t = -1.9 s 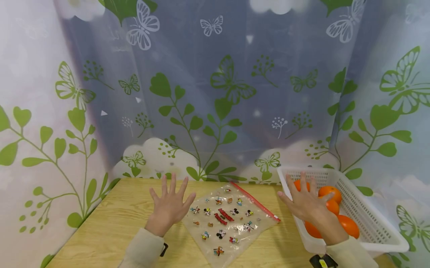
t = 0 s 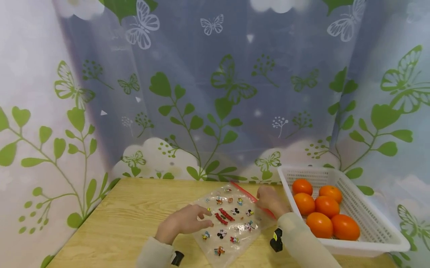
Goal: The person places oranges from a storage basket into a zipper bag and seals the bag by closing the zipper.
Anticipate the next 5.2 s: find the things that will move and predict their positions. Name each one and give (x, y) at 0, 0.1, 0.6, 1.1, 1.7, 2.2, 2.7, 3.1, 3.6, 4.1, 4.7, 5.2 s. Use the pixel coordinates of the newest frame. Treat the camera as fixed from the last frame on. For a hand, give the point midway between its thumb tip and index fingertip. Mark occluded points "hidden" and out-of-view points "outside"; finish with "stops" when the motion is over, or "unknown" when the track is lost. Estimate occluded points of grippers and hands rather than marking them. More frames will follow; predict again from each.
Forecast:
clear cartoon-print bag with red zipper: (227, 220) (227, 220) (227, 219) (224, 221) (221, 221) (216, 219) (206, 215) (199, 215) (193, 218) (189, 219) (189, 219) (191, 212)
left hand: (213, 216) (213, 217) (214, 217) (213, 218) (213, 217) (217, 215) (218, 207) (219, 200) (217, 198) (214, 194) (215, 194) (207, 189)
right hand: (259, 199) (259, 198) (259, 199) (258, 202) (259, 204) (254, 201) (240, 205) (231, 209) (225, 214) (227, 203) (228, 207) (230, 210)

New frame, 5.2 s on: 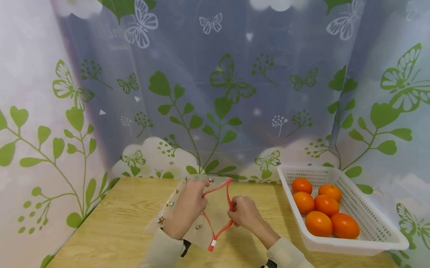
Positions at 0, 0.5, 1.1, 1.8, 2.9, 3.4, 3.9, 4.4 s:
clear cartoon-print bag with red zipper: (190, 211) (188, 201) (195, 206) (193, 202) (197, 211) (199, 212) (201, 215) (205, 218)
left hand: (207, 188) (198, 180) (200, 188) (193, 181) (212, 192) (214, 194) (219, 197) (218, 194)

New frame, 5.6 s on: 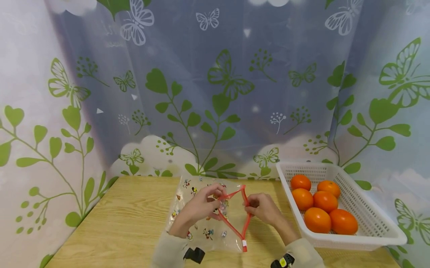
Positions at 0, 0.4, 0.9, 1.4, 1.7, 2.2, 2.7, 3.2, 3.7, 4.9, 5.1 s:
right hand: (244, 205) (246, 207) (246, 209) (251, 203) (255, 198) (261, 196) (263, 196) (271, 192) (284, 188) (304, 204) (304, 208)

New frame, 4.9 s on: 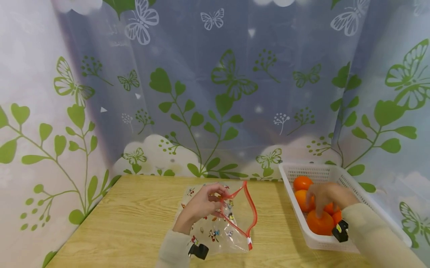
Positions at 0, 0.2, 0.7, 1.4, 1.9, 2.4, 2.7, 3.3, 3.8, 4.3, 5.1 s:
orange: (320, 223) (320, 223) (320, 223) (318, 217) (316, 204) (310, 197) (307, 194) (285, 202) (280, 205) (276, 206) (267, 205)
right hand: (307, 206) (307, 210) (309, 213) (305, 207) (305, 195) (301, 190) (298, 189) (278, 197) (274, 200) (270, 201) (262, 200)

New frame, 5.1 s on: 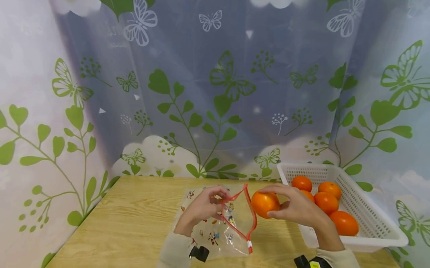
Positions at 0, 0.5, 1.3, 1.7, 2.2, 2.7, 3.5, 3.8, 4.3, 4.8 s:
orange: (265, 204) (261, 204) (254, 210) (250, 212) (246, 216) (244, 220) (210, 223) (193, 222) stops
left hand: (228, 199) (228, 199) (228, 198) (227, 199) (227, 197) (223, 193) (224, 190) stops
right hand: (260, 200) (256, 200) (249, 205) (245, 207) (242, 212) (240, 216) (242, 213) (245, 209) (257, 202) (263, 197)

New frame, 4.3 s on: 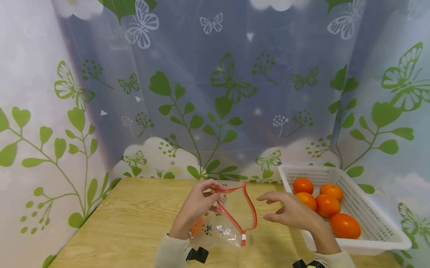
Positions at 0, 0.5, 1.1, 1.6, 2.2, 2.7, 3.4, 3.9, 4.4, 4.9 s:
right hand: (258, 204) (264, 199) (271, 192) (273, 190) (280, 187) (284, 186) (292, 190) (295, 193) stops

